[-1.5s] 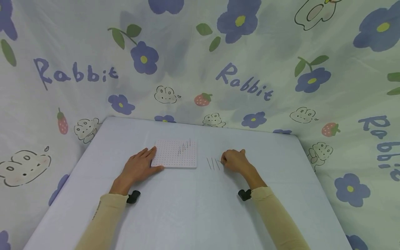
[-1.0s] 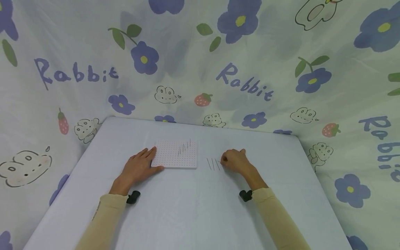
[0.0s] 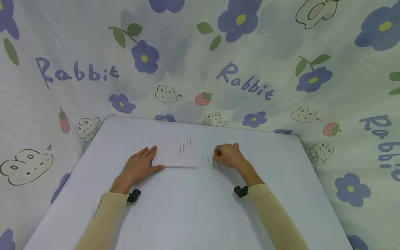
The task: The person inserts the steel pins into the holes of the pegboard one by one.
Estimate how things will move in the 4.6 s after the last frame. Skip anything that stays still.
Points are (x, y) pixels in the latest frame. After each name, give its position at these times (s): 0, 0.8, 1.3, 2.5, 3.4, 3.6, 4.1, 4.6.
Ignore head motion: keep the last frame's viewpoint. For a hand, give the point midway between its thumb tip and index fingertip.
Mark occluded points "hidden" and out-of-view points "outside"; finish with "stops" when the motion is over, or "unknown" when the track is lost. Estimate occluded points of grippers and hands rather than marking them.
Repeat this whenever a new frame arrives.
thin steel pin: (214, 157) (197, 153) (185, 153) (176, 153) stops
right hand: (210, 158) (192, 156) (179, 156) (169, 154) (170, 155) (169, 155) (169, 155) (175, 151)

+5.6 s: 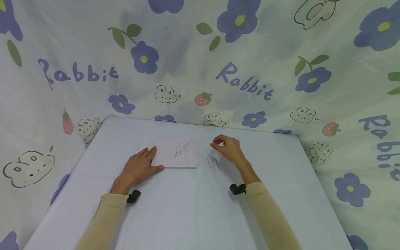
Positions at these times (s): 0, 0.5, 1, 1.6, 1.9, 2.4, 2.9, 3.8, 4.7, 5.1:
right hand: (205, 144) (209, 148) (211, 156) (209, 163) (209, 163) (211, 163) stops

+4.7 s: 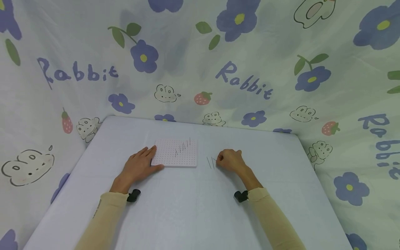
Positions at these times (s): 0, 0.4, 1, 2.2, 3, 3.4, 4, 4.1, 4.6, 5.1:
thin steel pin: (215, 160) (214, 160) (208, 154) (180, 153) (175, 154) stops
right hand: (213, 163) (213, 163) (204, 158) (174, 155) (167, 155) stops

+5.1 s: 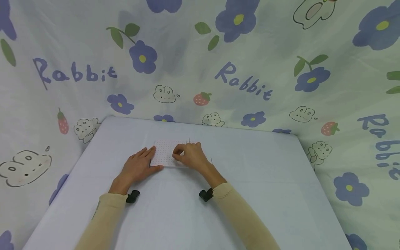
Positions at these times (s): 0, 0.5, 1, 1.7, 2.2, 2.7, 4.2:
right hand: (166, 156) (179, 151) (191, 149) (206, 152) (206, 161) (206, 164) (209, 163)

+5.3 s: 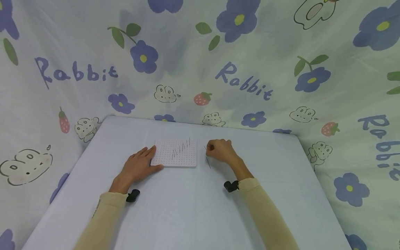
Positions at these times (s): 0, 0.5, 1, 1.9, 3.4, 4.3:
thin steel pin: (206, 149) (200, 143) (196, 141) (192, 140) stops
right hand: (202, 153) (195, 146) (190, 143) (186, 139) (186, 141) (200, 146)

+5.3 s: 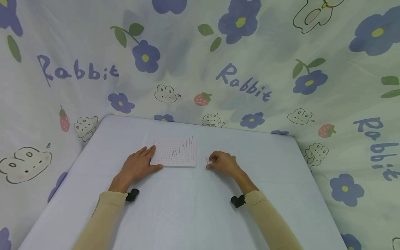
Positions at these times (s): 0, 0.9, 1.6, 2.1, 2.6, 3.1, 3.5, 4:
thin steel pin: (207, 162) (207, 161) (206, 159) (206, 159) (205, 153) (201, 142) (199, 138) (197, 139)
right hand: (201, 164) (201, 163) (202, 162) (202, 161) (200, 155) (196, 144) (193, 141) (191, 138)

